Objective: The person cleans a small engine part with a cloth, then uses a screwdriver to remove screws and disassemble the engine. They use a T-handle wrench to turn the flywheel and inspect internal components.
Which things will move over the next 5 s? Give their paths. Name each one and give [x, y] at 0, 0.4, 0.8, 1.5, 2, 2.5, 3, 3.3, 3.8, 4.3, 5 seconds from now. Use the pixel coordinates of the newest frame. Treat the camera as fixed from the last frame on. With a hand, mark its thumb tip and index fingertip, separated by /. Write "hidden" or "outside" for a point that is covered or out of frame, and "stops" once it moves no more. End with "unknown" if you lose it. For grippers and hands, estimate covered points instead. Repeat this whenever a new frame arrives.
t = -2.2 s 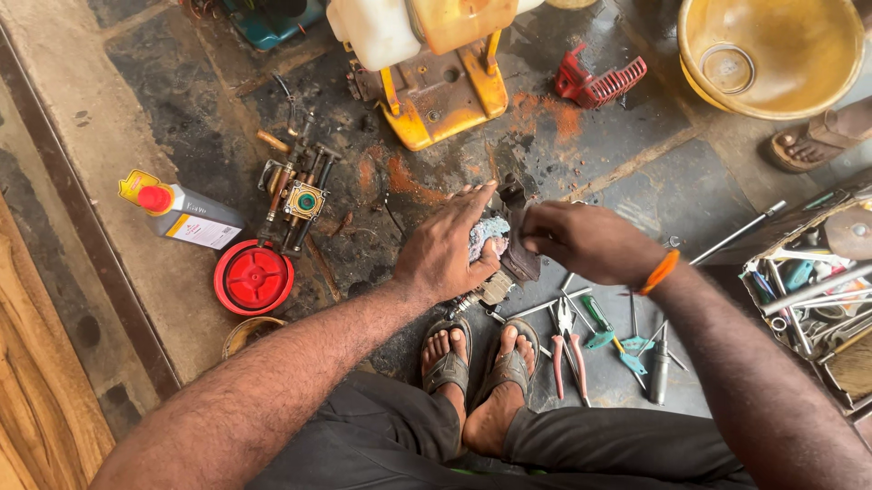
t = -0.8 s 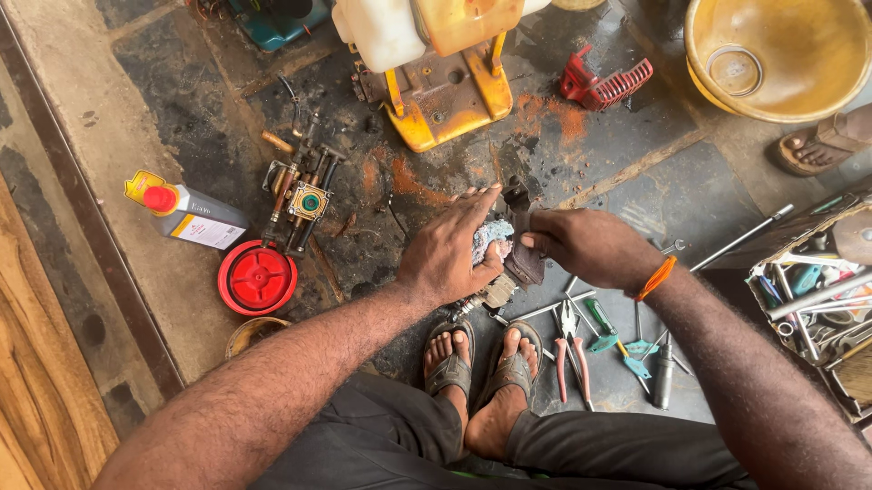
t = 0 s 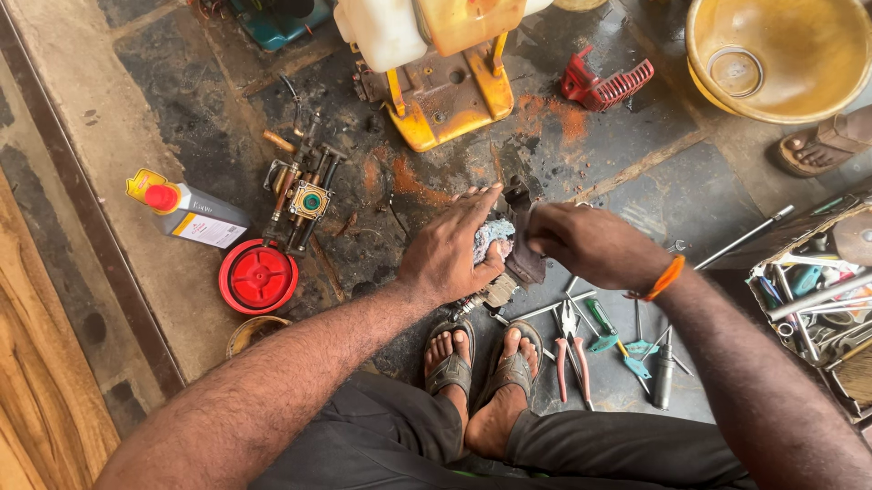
blue-white patterned cloth rag: [492, 237] [494, 236] [493, 236] [493, 237] [490, 237] [488, 236] [489, 236] [490, 236] [514, 246] stops
left hand: [494, 247]/[491, 184] [494, 246]/[492, 184] [494, 246]/[493, 184] [495, 247]/[492, 183] [491, 246]/[488, 183] [489, 245]/[489, 183] [487, 248]/[490, 189] [494, 245]/[499, 189] [524, 278]/[505, 214] [523, 282]/[505, 208] [527, 283]/[507, 205]
right hand: [528, 246]/[533, 237] [534, 248]/[538, 238] [534, 250]/[537, 231] [532, 249]/[535, 237] [536, 243]/[537, 235] [547, 227]/[549, 218] [544, 259]/[552, 257] [541, 250]/[553, 255] [540, 257]/[549, 255] [535, 256]/[546, 253] [540, 253]/[553, 255]

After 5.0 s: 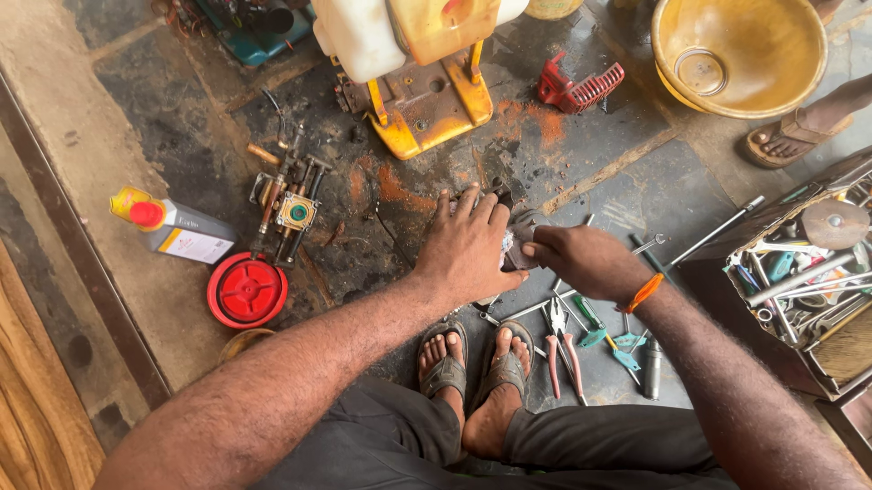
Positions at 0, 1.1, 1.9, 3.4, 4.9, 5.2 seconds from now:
blue-white patterned cloth rag: [507, 244] [513, 246] [503, 245] [510, 231] [574, 269] [572, 270]
dark brown box-shaped muffler: [525, 249] [525, 251] [524, 248] [549, 246] [622, 265] [620, 264]
left hand: [519, 282]/[494, 208] [522, 280]/[498, 215] [516, 280]/[490, 209] [513, 245]/[494, 213] [597, 307]/[575, 238] [592, 303]/[591, 221]
right hand: [530, 252]/[542, 253] [537, 254]/[546, 257] [532, 245]/[534, 241] [570, 223]/[533, 235] [649, 243]/[592, 239] [613, 247]/[585, 240]

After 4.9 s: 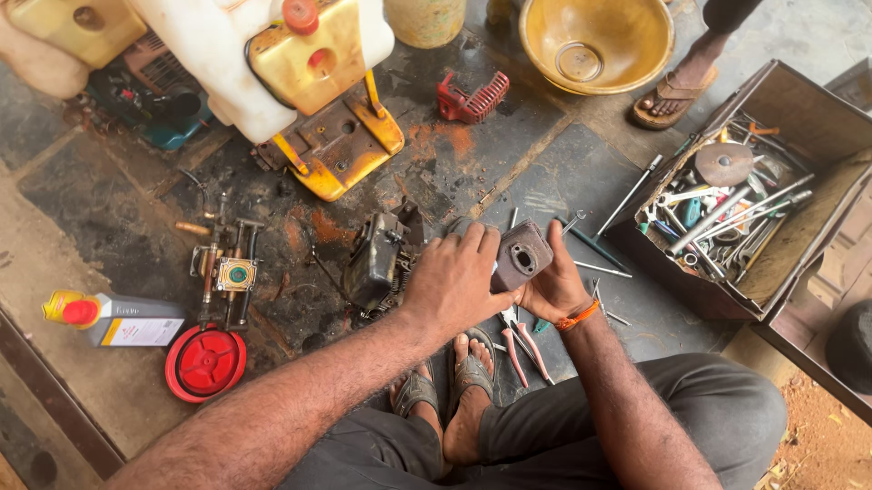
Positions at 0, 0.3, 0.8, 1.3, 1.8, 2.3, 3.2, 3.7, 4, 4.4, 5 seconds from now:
blue-white patterned cloth rag: [492, 269] [485, 272] [465, 260] [455, 261] [447, 265] [495, 286] [521, 359] [533, 395] stops
dark brown box-shaped muffler: [522, 256] [520, 256] [503, 240] [512, 236] [558, 143] stops
small metal engine: [387, 264] [387, 264] [387, 264] [387, 264] [387, 264] [387, 264] [387, 264] [387, 264] [387, 264] [399, 271] [400, 278]
left hand: [518, 299]/[483, 241] [512, 296]/[491, 222] [498, 280]/[469, 219] [483, 259]/[455, 232] [470, 228]/[446, 226] [524, 300]/[490, 236] [287, 220]/[303, 229] [265, 273]/[264, 263] [302, 294]/[285, 278] [374, 242]/[338, 251] [378, 261]/[360, 226]
right hand: [556, 229]/[507, 237] [529, 240]/[505, 240] [521, 254]/[526, 256] [533, 224]/[513, 228] [501, 246]/[466, 254] [502, 282]/[462, 277] [537, 370]/[543, 352] [560, 276]/[567, 268] [506, 288]/[511, 280] [468, 269]/[458, 276] [451, 308]/[450, 267]

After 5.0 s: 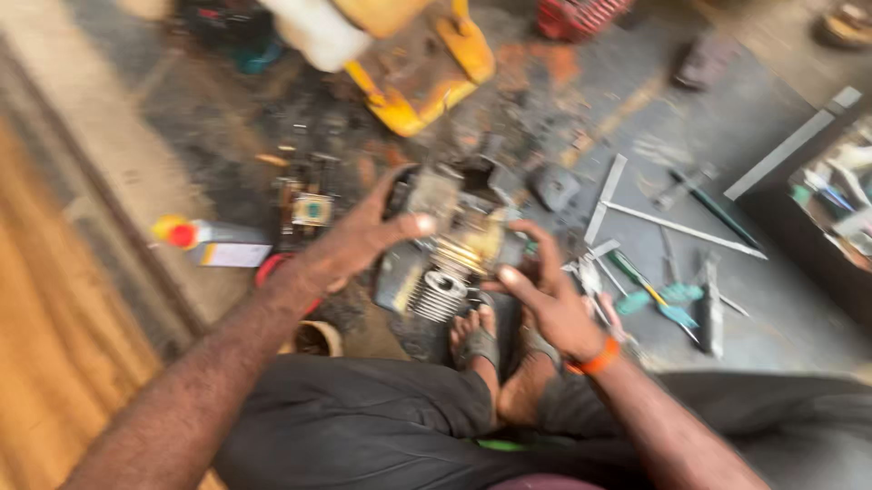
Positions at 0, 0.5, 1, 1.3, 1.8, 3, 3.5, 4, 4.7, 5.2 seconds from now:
blue-white patterned cloth rag: [595, 370] [595, 370] [595, 370] [595, 370] [595, 370] hidden hidden [671, 266] [594, 356] [604, 343]
small metal engine: [450, 242] [420, 288] [428, 279] [435, 294] [453, 286] [456, 251] stops
green-handled screwdriver with yellow shaft: [649, 289] [649, 289] [649, 289] [649, 289] [649, 289] [649, 289] [649, 289] [649, 289] [649, 289] [615, 261]
left hand: [426, 222]/[418, 175] [403, 304]/[393, 182] [428, 282]/[402, 181] [412, 212]/[431, 227] [415, 213]/[445, 244] [470, 143]/[459, 160] [464, 116]/[445, 101] [658, 265]/[665, 263] [593, 282]/[570, 291] [461, 200]/[455, 176]
right hand: [507, 276]/[514, 230] [516, 309]/[532, 244] [516, 303]/[524, 241] [526, 271]/[493, 273] [523, 261]/[503, 282] [521, 262]/[494, 291] [569, 354]/[599, 340] [659, 293]/[660, 279] [586, 298]/[595, 290] [607, 273]/[624, 261]

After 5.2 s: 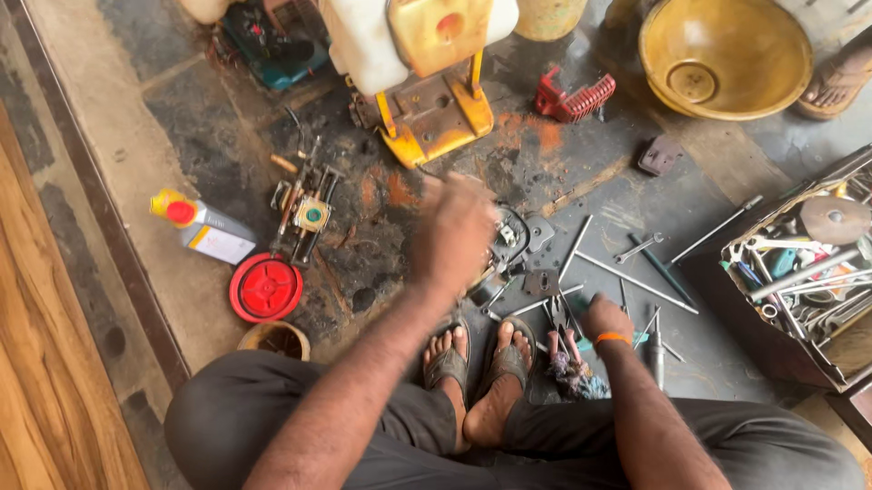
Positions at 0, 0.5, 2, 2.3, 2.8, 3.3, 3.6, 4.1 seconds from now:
small metal engine: [490, 255] [479, 261] [489, 259] [489, 259] [482, 242] [476, 227] [466, 230] [470, 254]
green-handled screwdriver with yellow shaft: [608, 270] [605, 199] [556, 189] [558, 195] [547, 188] [523, 194] [536, 185] [549, 178]
left hand: [486, 210]/[484, 189] [531, 221]/[540, 200] [531, 212]/[537, 194] [532, 216]/[531, 194] [533, 274]/[495, 197] [530, 270]/[495, 202] [523, 238]/[503, 191] [567, 192]/[541, 180]
right hand: [579, 305]/[593, 296] [642, 178]/[693, 149] [568, 169]/[614, 129] [601, 152]/[618, 149] [651, 149]/[615, 157] [603, 137]/[591, 204] [633, 117]/[605, 156] [570, 166]/[612, 141]

